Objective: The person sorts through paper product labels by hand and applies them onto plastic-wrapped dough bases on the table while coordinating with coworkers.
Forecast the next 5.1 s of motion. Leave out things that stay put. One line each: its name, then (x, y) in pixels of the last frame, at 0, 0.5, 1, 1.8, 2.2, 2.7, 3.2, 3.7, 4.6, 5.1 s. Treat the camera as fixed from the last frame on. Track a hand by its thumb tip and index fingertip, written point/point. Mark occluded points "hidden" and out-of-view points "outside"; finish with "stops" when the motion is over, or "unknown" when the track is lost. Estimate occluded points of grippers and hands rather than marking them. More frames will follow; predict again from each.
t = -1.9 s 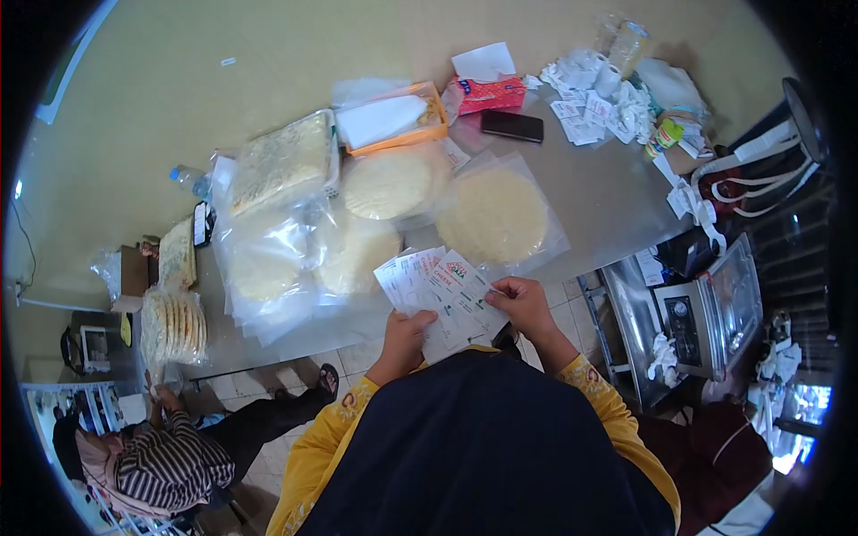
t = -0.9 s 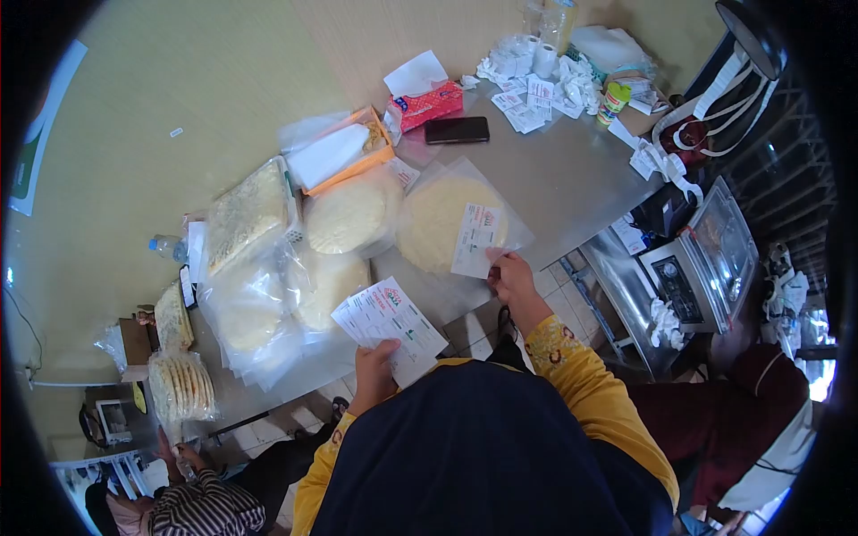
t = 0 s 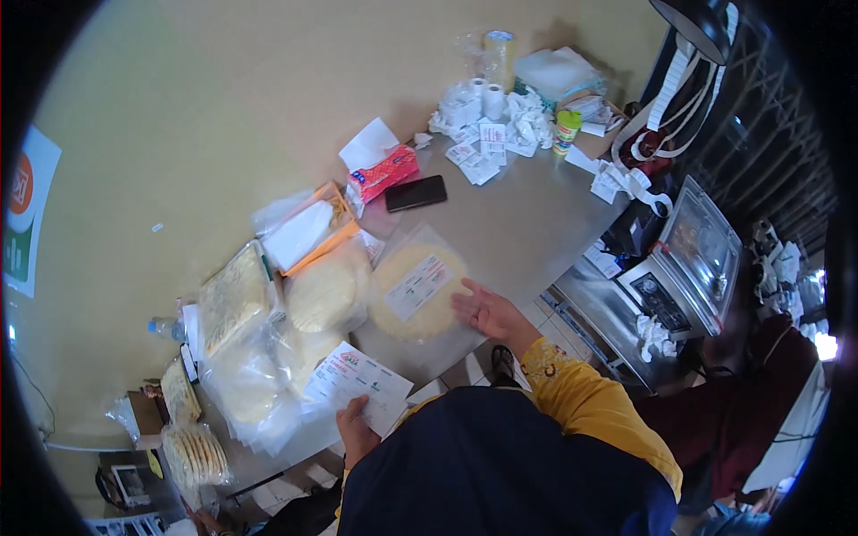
stack of white product labels: (359, 386) (385, 356) (397, 341) (339, 405) (343, 413) (356, 411) (365, 376) (368, 364) (351, 397) (339, 417)
single white product label: (418, 287) (514, 211) (560, 181) stops
single white product label: hidden hidden (404, 335) (344, 400) (348, 409) (359, 407) (376, 368) (381, 356) (352, 392) (351, 410)
round dough base in plastic bag: (420, 289) (526, 214) (564, 192) stops
long white sticker strip: hidden hidden hidden (376, 382) (368, 392) (384, 398) (431, 371) (452, 346) hidden hidden
left hand: (364, 399)/(361, 385) (391, 368)/(388, 351) (408, 355)/(401, 334) (337, 422)/(341, 387) (340, 431)/(349, 396) (354, 426)/(363, 394) (373, 394)/(367, 365) (393, 385)/(381, 358) (362, 414)/(359, 398) (352, 430)/(351, 417)
right hand: (479, 292)/(462, 288) (552, 189)/(540, 186) (464, 289)/(459, 285) (371, 379)/(362, 370) (368, 395)/(355, 390) (395, 398)/(375, 392) (416, 347)/(412, 341) (390, 371)/(390, 366) (367, 396)/(370, 380) (359, 404)/(370, 401)

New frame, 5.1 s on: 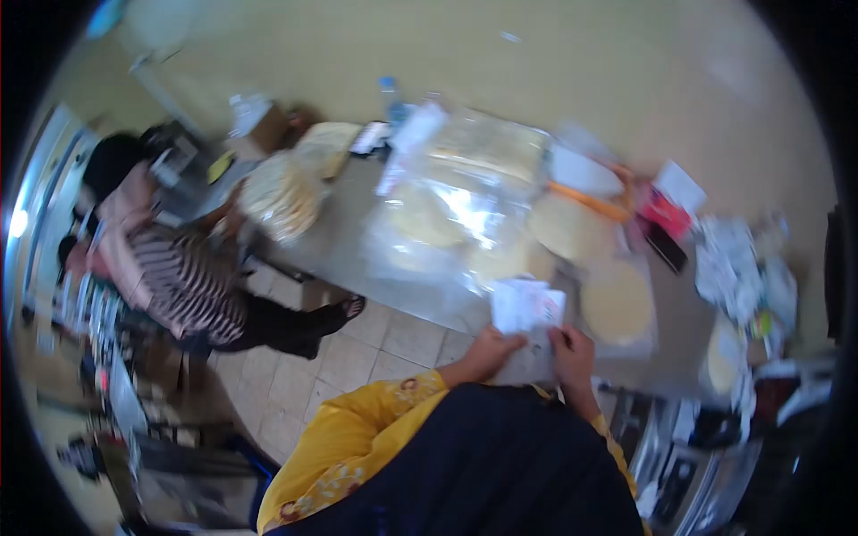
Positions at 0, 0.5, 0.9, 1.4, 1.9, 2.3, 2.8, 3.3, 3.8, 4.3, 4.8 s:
stack of white product labels: (520, 322) (535, 324) (544, 318) (545, 326) (547, 327) (543, 327) (527, 324) (527, 319) (573, 322) (619, 324) (636, 328)
single white product label: (546, 328) (578, 358) (616, 392) (608, 382) (610, 379) (626, 340) (620, 305) (621, 301) (644, 307) (702, 326) (739, 339)
round dough base in plastic bag: (615, 300) (615, 300) (615, 300) (615, 300) (615, 300) (615, 300) (615, 300) (615, 300) (636, 308) (728, 347) (731, 351)
long white sticker strip: hidden (563, 329) (590, 355) (587, 355) (580, 365) hidden hidden hidden hidden hidden (647, 361)
left hand: (525, 342)/(530, 331) (541, 342)/(546, 325) (548, 339)/(549, 321) (551, 342)/(547, 325) (554, 344)/(551, 326) (550, 345)/(547, 326) (535, 342)/(532, 322) (535, 334)/(530, 317) (578, 337)/(577, 322) (623, 343)/(620, 326) (643, 343)/(641, 323)
right hand: (552, 331)/(555, 337) (587, 354)/(584, 357) (622, 394)/(618, 396) (614, 381)/(611, 385) (616, 377)/(613, 380) (633, 348)/(628, 348) (625, 312)/(621, 317) (624, 324)/(620, 331) (676, 314)/(667, 307) (754, 365)/(755, 359) (650, 338)/(652, 330)

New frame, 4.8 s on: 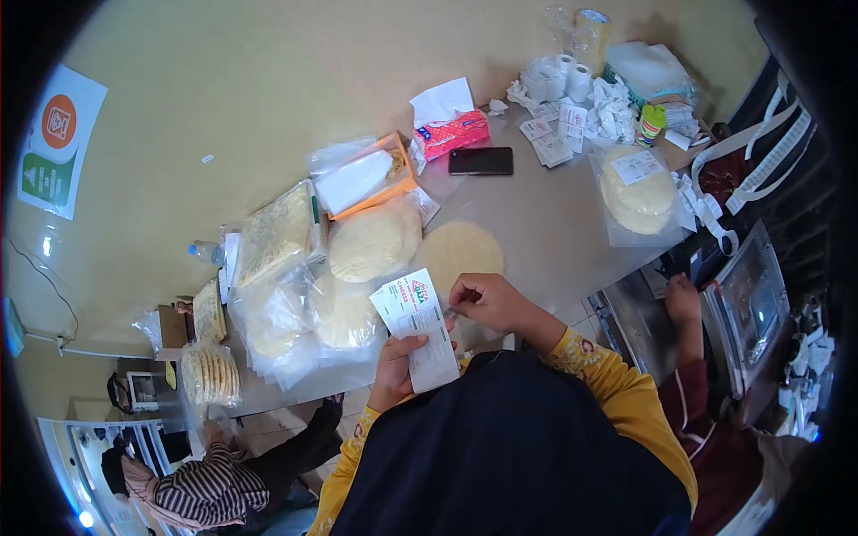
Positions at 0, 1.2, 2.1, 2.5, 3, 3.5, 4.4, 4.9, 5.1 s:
stack of white product labels: (417, 327) (346, 354) (389, 337) (403, 339) (413, 337) (425, 343) (424, 346) (421, 336) (419, 326)
single white product label: (425, 327) (355, 350) (395, 337) (412, 339) (424, 335) (435, 341) (433, 347) (435, 334) (433, 323)
long white sticker strip: (465, 338) hidden hidden hidden hidden hidden hidden (486, 335) (481, 338)
left hand: (427, 340)/(432, 309) (357, 382)/(367, 348) (409, 367)/(410, 338) (421, 363)/(417, 336) (428, 360)/(427, 332) (432, 365)/(437, 332) (435, 365)/(440, 334) (428, 357)/(434, 328) (432, 351)/(433, 324)
right hand: (457, 310)/(453, 302) (353, 363)/(356, 358) (390, 352)/(398, 340) (419, 342)/(425, 329) (431, 335)/(437, 325) (440, 321)/(431, 293) (438, 311)/(435, 303) (450, 289)/(442, 281) (453, 296)/(451, 279)

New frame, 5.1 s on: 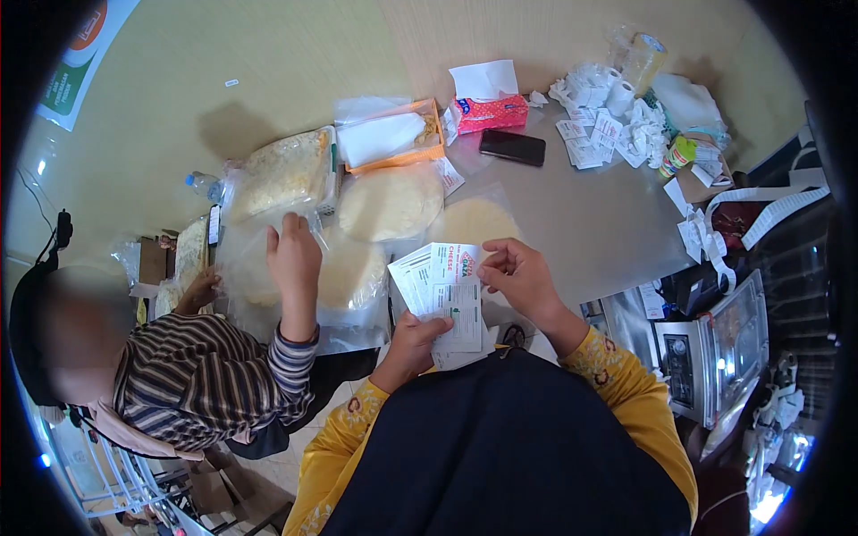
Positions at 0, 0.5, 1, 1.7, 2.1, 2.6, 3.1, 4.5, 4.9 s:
stack of white product labels: (441, 295) (446, 279) (495, 264) (489, 297) (457, 314) (411, 333) (374, 338) (381, 328) (398, 321)
single white product label: (456, 295) (480, 281) (504, 268) (499, 302) (464, 318) (436, 344) (416, 344) (491, 290) (485, 267)
long white sticker strip: (503, 319) (565, 320) hidden hidden hidden hidden hidden hidden hidden
left hand: (451, 324)/(455, 295) (465, 318)/(458, 290) (502, 298)/(500, 276) (493, 325)/(498, 301) (461, 338)/(468, 313) (413, 360)/(424, 335) (382, 363)/(386, 338) (383, 350)/(386, 330) (414, 343)/(422, 324)
right hand: (483, 270)/(483, 253) (480, 300)/(479, 278) (518, 297)/(518, 282) (511, 327)/(520, 329) (476, 344)/(490, 344) (454, 342)/(460, 347) (430, 334)/(427, 337) (503, 292)/(499, 297) (491, 272)/(486, 270)

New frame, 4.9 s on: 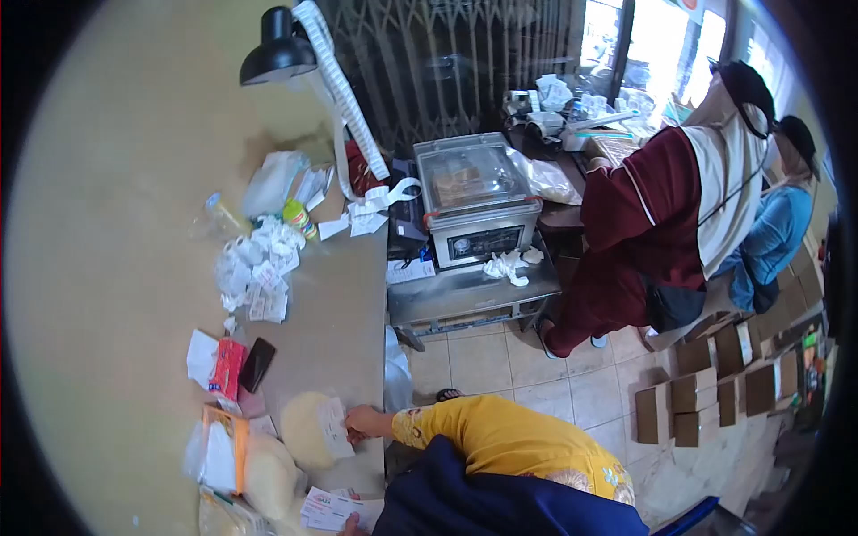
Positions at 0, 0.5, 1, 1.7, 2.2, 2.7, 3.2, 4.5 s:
stack of white product labels: (335, 512) (323, 506) (331, 527) (318, 486) (298, 460) (303, 489) (313, 529) (373, 488)
single white product label: (335, 427) (313, 426) (307, 425) (313, 380) (322, 250) stops
round dough base in plastic bag: (314, 429) (314, 429) (314, 429) (324, 373) (330, 253) stops
long white sticker strip: hidden hidden (326, 507) (305, 468) (291, 435) (317, 454) (330, 490) hidden
left hand: (355, 507)/(348, 495) (347, 506)/(339, 500) (341, 523)/(328, 519) (327, 484)/(312, 478) (312, 460)/(291, 447) (316, 492)/(297, 477) (326, 535)/(305, 516) (394, 462)/(390, 434)
right hand: (341, 424)/(339, 427) (320, 441)/(323, 431) (337, 437)/(340, 438) (293, 344)/(290, 352) (262, 306)/(250, 294) (231, 475)/(238, 497) outside (399, 471)/(388, 471)

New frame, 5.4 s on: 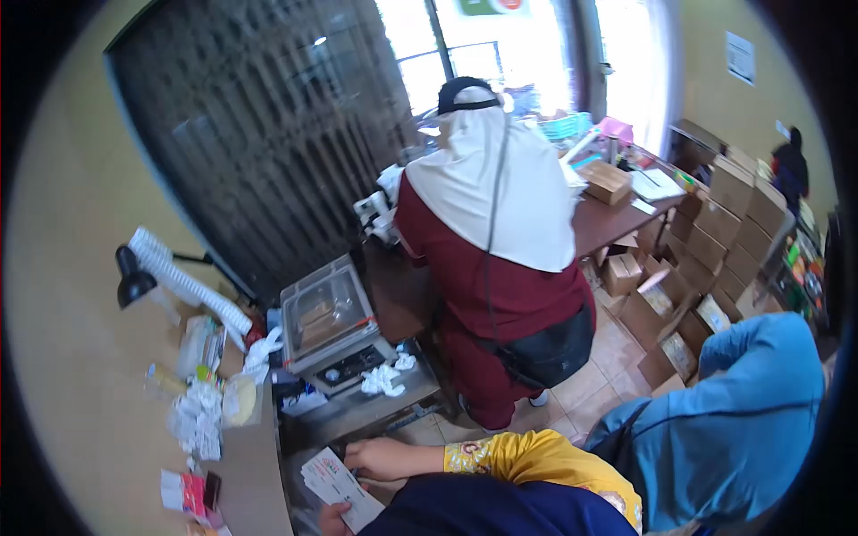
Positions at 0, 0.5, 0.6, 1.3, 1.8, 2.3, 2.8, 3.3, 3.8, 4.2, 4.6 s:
stack of white product labels: (342, 489) outside outside outside outside outside outside outside outside outside outside
round dough base in plastic bag: outside outside outside outside outside outside outside (246, 529) hidden hidden hidden
left hand: (343, 508)/(344, 478) outside/(320, 529) outside outside outside outside outside outside outside outside outside
right hand: (362, 475)/(353, 470) (331, 523)/(325, 525) (318, 532)/(313, 532) outside outside outside outside (227, 500)/(226, 497) outside outside outside

